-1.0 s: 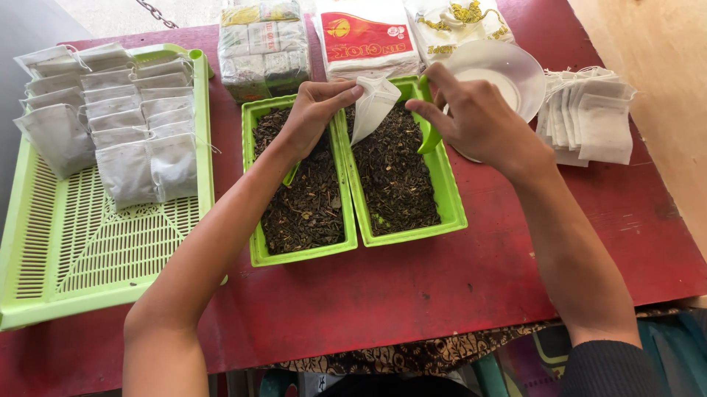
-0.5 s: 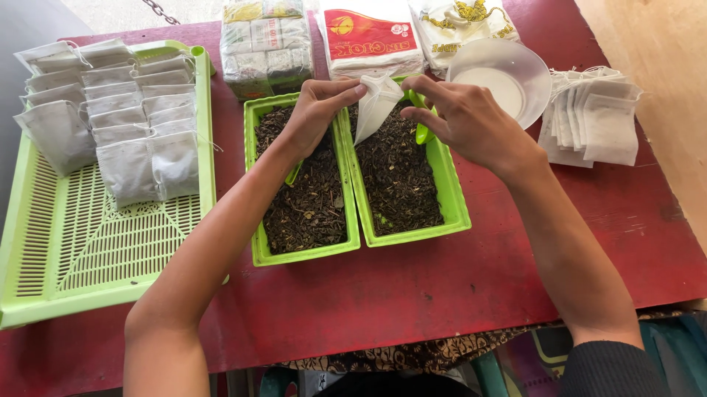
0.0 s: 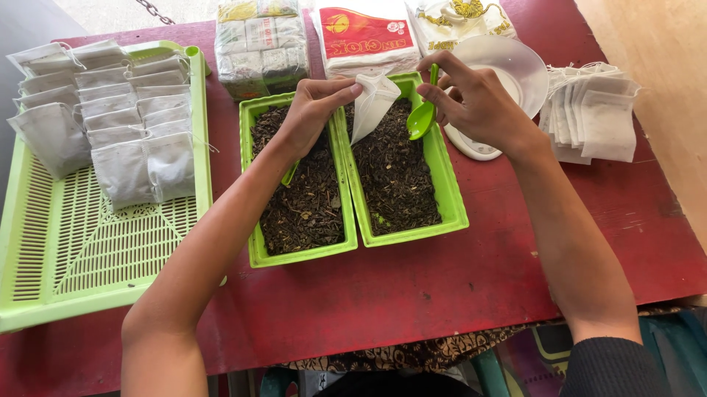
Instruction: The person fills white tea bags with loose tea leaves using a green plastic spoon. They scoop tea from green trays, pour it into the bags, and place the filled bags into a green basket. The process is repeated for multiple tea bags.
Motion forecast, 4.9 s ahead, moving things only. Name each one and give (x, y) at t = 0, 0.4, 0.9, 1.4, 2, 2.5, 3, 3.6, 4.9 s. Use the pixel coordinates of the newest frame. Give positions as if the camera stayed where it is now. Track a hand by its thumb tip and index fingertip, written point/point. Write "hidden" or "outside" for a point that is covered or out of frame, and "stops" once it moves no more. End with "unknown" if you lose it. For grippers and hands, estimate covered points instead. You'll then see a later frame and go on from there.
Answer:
green plastic spoon: (424, 110) (432, 96) (442, 57) (416, 76) (401, 162) (402, 184) (400, 175) (408, 142) (453, 104)
right hand: (416, 92)/(422, 79) (438, 66)/(442, 58) (476, 28)/(483, 25) (425, 84)/(434, 78) (399, 157)/(413, 146) (419, 192)/(410, 177) (419, 164)/(414, 171) (424, 139)/(429, 151) (468, 106)/(466, 95)

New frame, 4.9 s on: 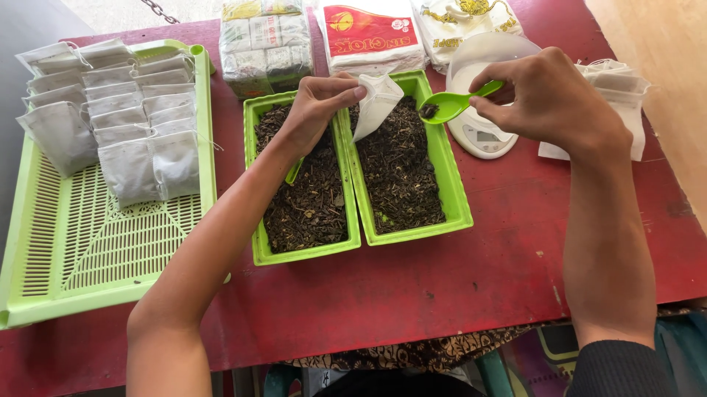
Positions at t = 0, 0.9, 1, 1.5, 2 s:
green plastic spoon: (458, 101) (460, 62) (455, 59) (428, 68) (428, 63)
right hand: (474, 104)/(472, 92) (484, 68)/(490, 49) (477, 69)/(483, 54) (454, 84)/(452, 63) (457, 78)/(451, 59)

